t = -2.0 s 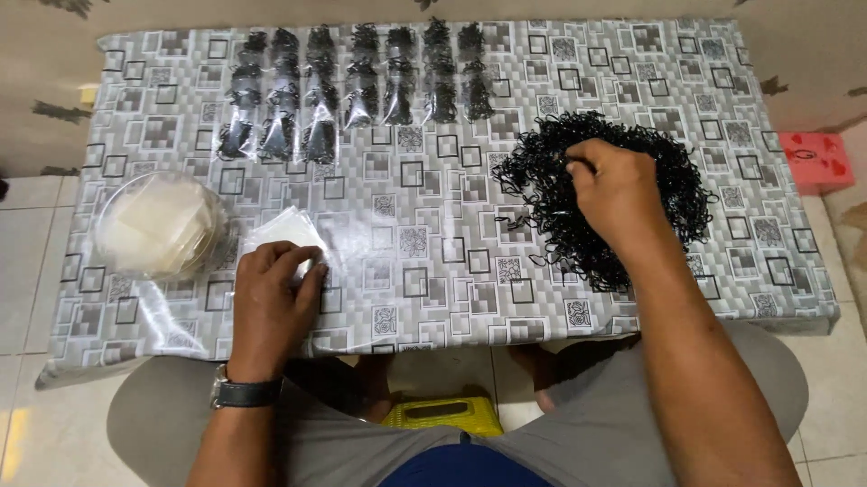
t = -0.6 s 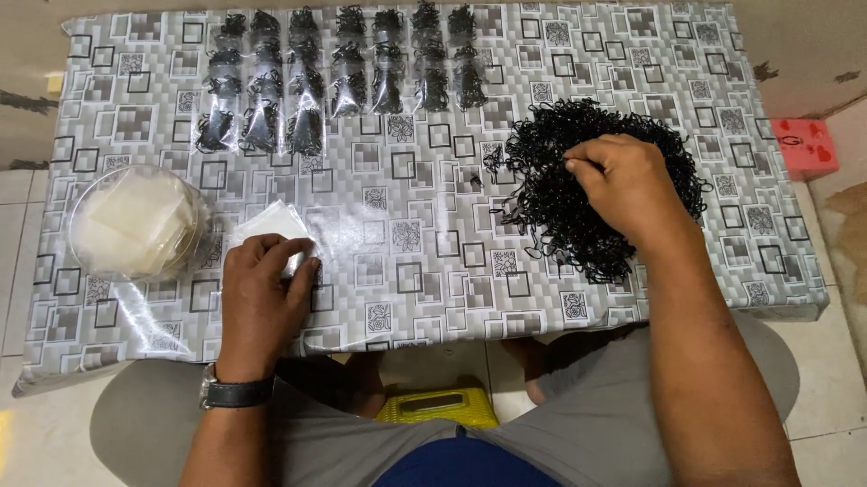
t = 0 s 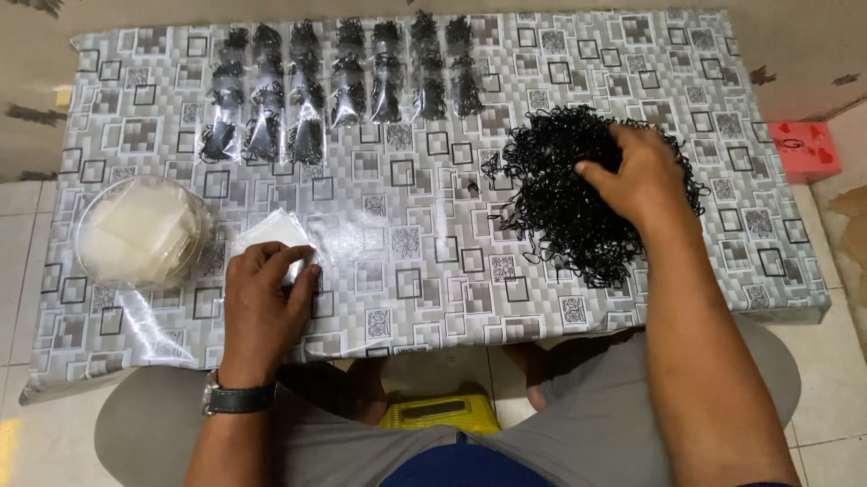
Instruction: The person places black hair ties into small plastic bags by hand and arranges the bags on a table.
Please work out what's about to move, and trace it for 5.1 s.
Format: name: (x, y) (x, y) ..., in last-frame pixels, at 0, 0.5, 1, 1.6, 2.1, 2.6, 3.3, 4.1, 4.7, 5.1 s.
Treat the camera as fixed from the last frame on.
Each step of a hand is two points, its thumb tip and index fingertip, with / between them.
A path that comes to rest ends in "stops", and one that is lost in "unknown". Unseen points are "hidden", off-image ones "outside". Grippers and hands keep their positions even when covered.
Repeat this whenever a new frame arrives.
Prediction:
small clear plastic bag: hidden hidden hidden (267, 245) (272, 252) (234, 254) (371, 280) (368, 274) stops
left hand: (311, 266)/(307, 252) (311, 266)/(307, 253) (311, 264)/(306, 249) (287, 258)/(280, 252) (258, 257)/(264, 251) (215, 250)/(215, 246) (350, 267)/(347, 262) (360, 268)/(358, 263) stops
right hand: (585, 168)/(604, 137) (602, 171)/(595, 150) (507, 201)/(496, 188) (556, 190)/(552, 184) (599, 175)/(588, 163) (561, 198)/(576, 175) (559, 201)/(558, 187) (617, 174)/(628, 148) (643, 145)/(643, 126) (613, 138)/(611, 127)

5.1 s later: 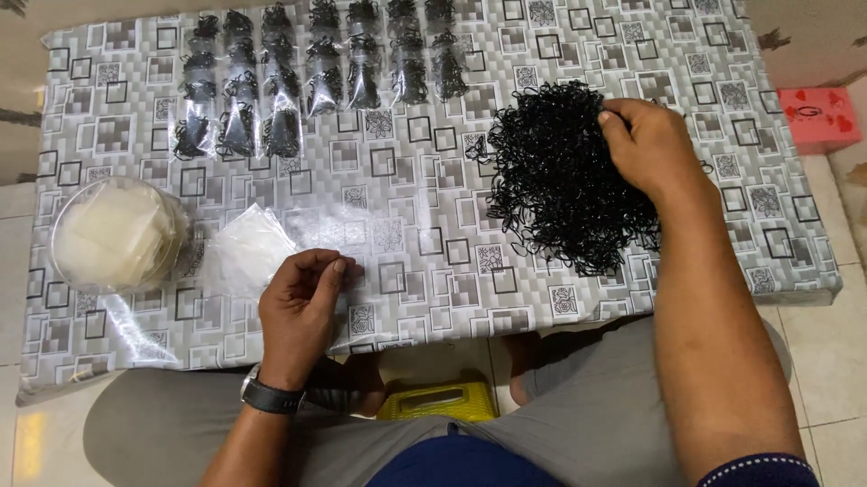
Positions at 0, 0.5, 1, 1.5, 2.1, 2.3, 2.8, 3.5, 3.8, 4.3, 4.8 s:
small clear plastic bag: (352, 272) (354, 271) (357, 270) (358, 270) (361, 271) (361, 270) (362, 269) (360, 270) (381, 258) (464, 212) (461, 230)
left hand: (339, 267)/(338, 256) (338, 267)/(338, 256) (340, 265)/(340, 254) (344, 267)/(344, 254) (345, 266)/(345, 255) (346, 264)/(346, 254) (346, 264)/(347, 253) (345, 265)/(345, 253) (372, 261)/(363, 242) (448, 207)/(442, 204) (468, 244)/(446, 218)
right hand: (610, 119)/(608, 107) (516, 108)/(524, 87) (459, 161)/(466, 125) (494, 186)/(508, 153) (549, 240)/(566, 152) (565, 276)/(593, 160) (555, 264)/(589, 155) (524, 238)/(535, 167) (527, 211)/(532, 173) (475, 233)/(479, 195) (479, 232)/(475, 220)

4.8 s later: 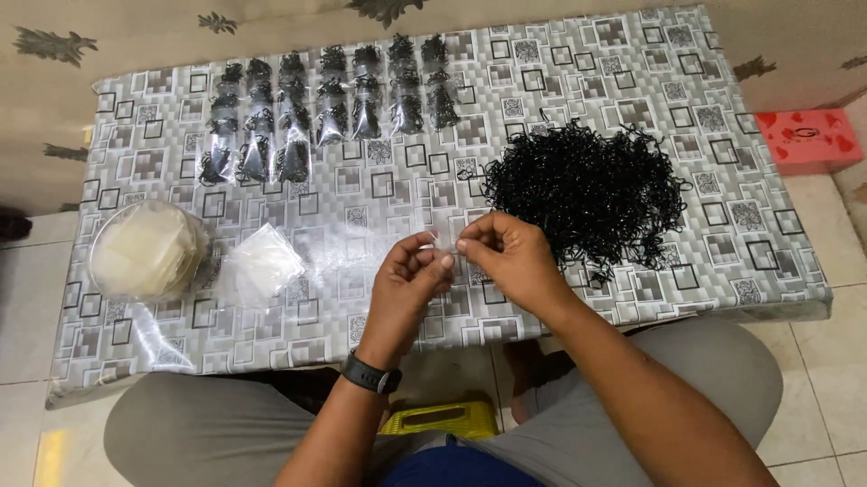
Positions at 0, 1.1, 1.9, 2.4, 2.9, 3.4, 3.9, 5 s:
small clear plastic bag: (446, 246) (462, 238) (461, 238) (463, 238) (461, 238) (462, 243) (451, 239) (466, 223)
left hand: (450, 258)/(433, 236) (447, 237)/(451, 234) (450, 235)/(446, 237) (453, 236)/(445, 239) (453, 238)/(447, 233) (452, 240)/(450, 234) (429, 232)/(453, 216) unknown
right hand: (463, 249)/(459, 238) (478, 235)/(480, 235) (476, 227)/(480, 230) (478, 225)/(480, 226) (479, 228)/(478, 229) (475, 234)/(478, 227) (465, 241)/(458, 229) (493, 226)/(476, 213)

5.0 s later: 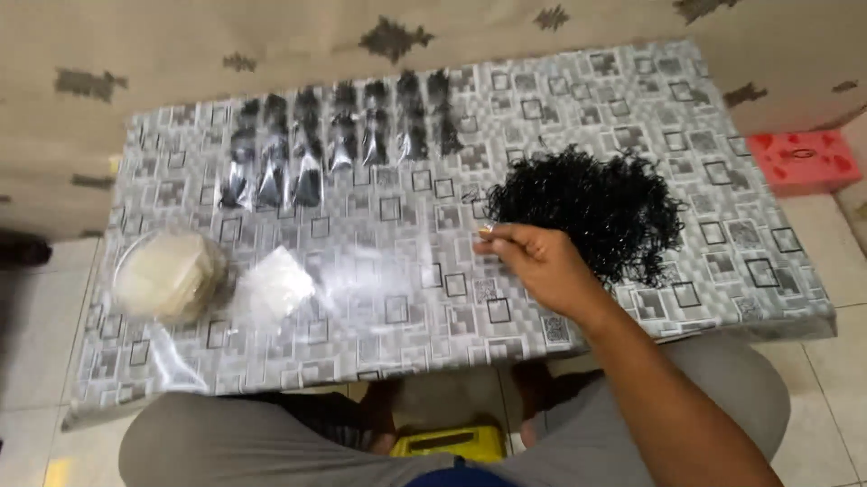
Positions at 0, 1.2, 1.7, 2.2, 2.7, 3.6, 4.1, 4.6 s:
small clear plastic bag: (473, 242) (494, 227) (485, 245) (471, 264) (442, 244) stops
right hand: (499, 245)/(482, 233) (513, 236)/(495, 221) (501, 254)/(481, 245) (484, 287)/(466, 250) (554, 244)/(556, 221) (538, 225)/(549, 197) (588, 193)/(574, 180) (619, 189)/(611, 183)

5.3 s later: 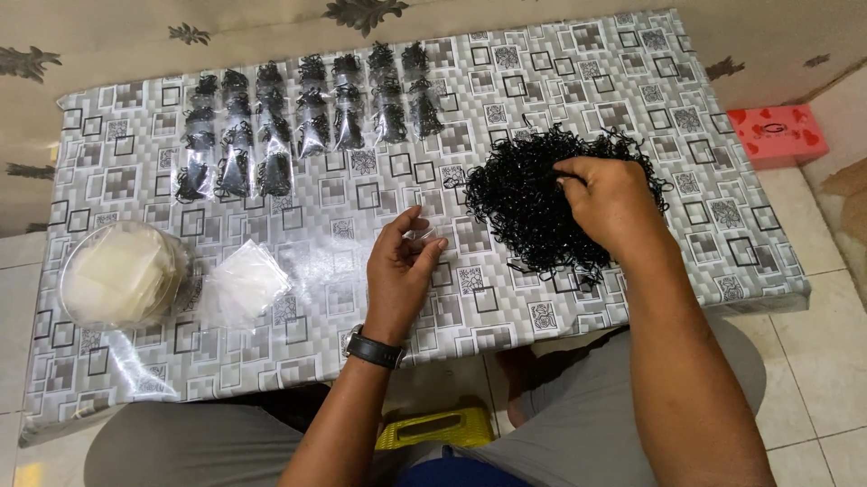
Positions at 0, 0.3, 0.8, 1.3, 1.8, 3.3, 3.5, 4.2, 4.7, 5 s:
small clear plastic bag: (423, 234) (423, 232) (423, 234) (423, 233) (422, 234) (419, 235) (418, 235) (419, 236) (439, 242) (455, 248)
left hand: (441, 243)/(416, 209) (443, 244)/(417, 209) (441, 244)/(416, 209) (442, 244)/(416, 209) (441, 246)/(420, 210) (438, 241)/(409, 206) (432, 242)/(411, 208) (434, 243)/(417, 207) (446, 251)/(433, 211) (442, 244)/(440, 227)
right hand: (567, 194)/(555, 182) (552, 190)/(545, 178) (589, 161)/(592, 154) (600, 153)/(602, 147) (629, 162)/(618, 144) (583, 205)/(580, 194) (565, 220)/(561, 202) (587, 210)/(582, 183) (470, 232)/(465, 217) (473, 228)/(475, 217)

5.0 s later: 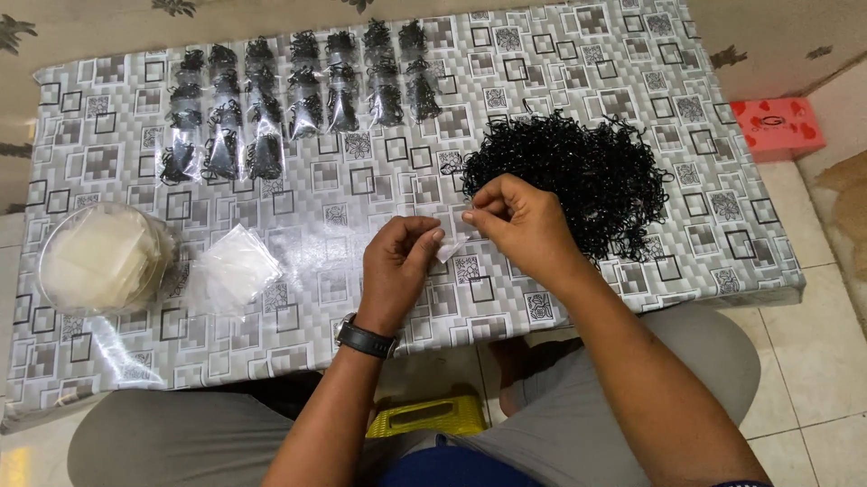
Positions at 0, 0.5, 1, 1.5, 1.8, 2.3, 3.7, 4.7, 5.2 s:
small clear plastic bag: (451, 237) (450, 233) (449, 234) (444, 226) (443, 226) (441, 230) (429, 233) stops
small pinch of black hair ties: hidden hidden hidden hidden hidden hidden (506, 197) (433, 229) (427, 230)
left hand: (437, 233)/(436, 215) (433, 226)/(439, 229) (435, 224)/(440, 236) (414, 222)/(430, 206) (406, 217)/(425, 198) (434, 233)/(432, 196) (450, 242)/(424, 197) (447, 241)/(417, 194) (444, 243)/(413, 196)
right hand: (470, 217)/(472, 206) (469, 219)/(469, 213) (467, 215)/(464, 215) (446, 240)/(433, 231) (454, 231)/(432, 229) (458, 239)/(434, 228) (511, 198)/(506, 188) (468, 229)/(464, 209) (532, 194)/(531, 176)

